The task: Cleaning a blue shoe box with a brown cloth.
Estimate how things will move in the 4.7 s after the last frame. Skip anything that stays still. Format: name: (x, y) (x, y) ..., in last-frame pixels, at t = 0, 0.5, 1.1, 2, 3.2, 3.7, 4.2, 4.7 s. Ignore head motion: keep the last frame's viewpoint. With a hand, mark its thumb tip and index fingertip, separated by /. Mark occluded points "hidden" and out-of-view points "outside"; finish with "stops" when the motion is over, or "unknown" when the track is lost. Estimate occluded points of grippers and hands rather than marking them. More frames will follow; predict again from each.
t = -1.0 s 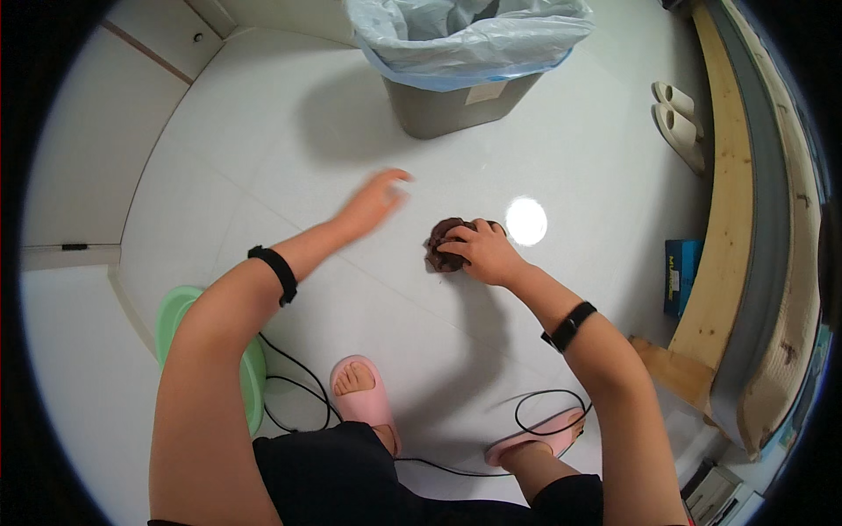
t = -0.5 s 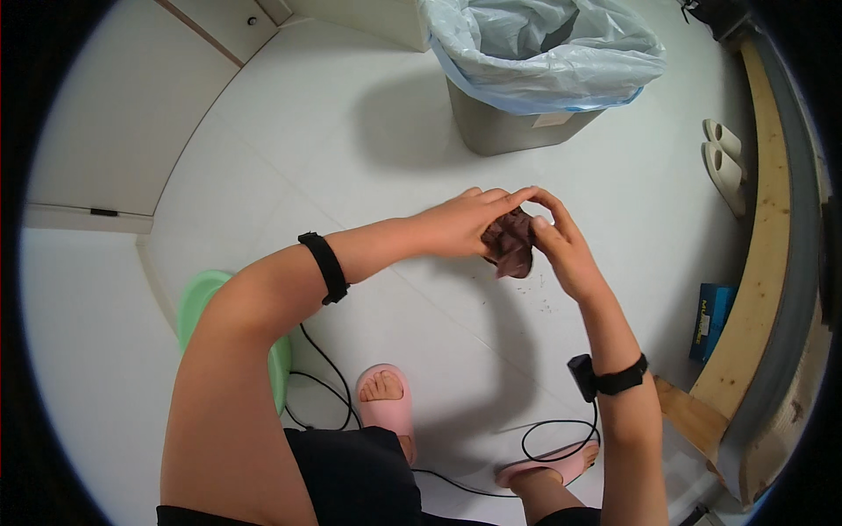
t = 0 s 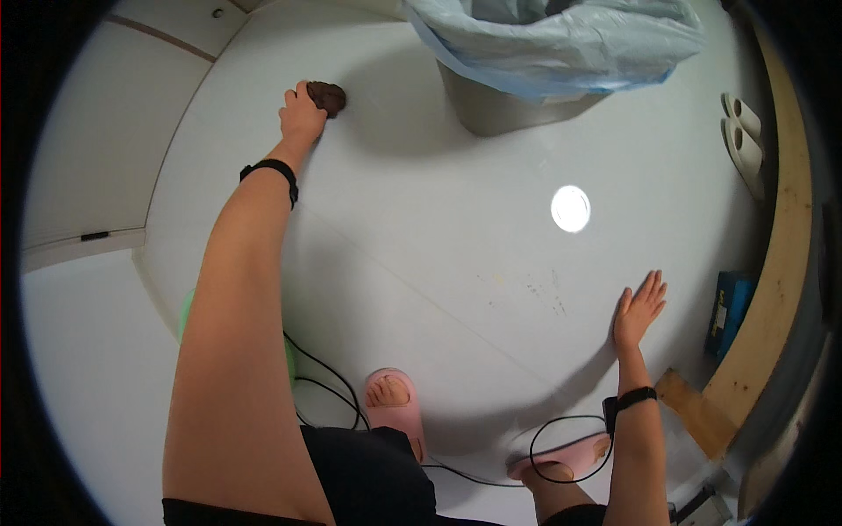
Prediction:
brown cloth: (324, 99) (495, 222) (505, 250) (541, 263) (506, 255) (555, 287) (588, 296) (433, 260)
left hand: (322, 108)/(306, 81) (486, 236)/(496, 208) (496, 263)/(495, 222) (542, 284)/(542, 215) (448, 233)/(453, 229) (436, 234)/(442, 230) (464, 277)/(480, 269) (391, 196)/(405, 183)
right hand: (629, 288)/(653, 272) (628, 288)/(653, 273) (620, 281)/(648, 267) (524, 313)/(547, 212) (521, 275)/(510, 250) (580, 301)/(566, 279) (576, 312)/(602, 281) (426, 289)/(426, 257)

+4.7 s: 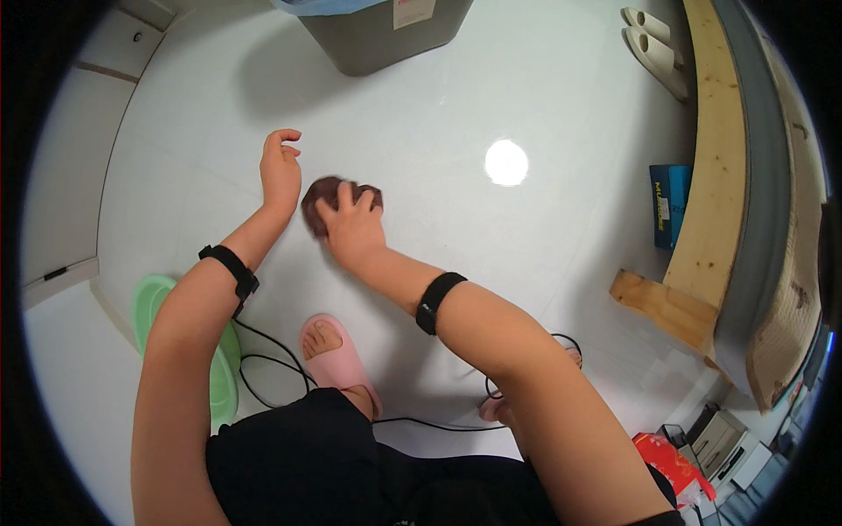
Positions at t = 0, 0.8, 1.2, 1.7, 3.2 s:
brown cloth: (334, 203) (569, 70) outside outside (592, 129)
left hand: (285, 153)/(295, 138) (329, 100)/(347, 87) (355, 105)/(371, 97) (343, 109)/(358, 101) (350, 26)/(384, 5)
right hand: (334, 232)/(328, 201) (558, 79)/(558, 41) outside outside (601, 110)/(598, 94)

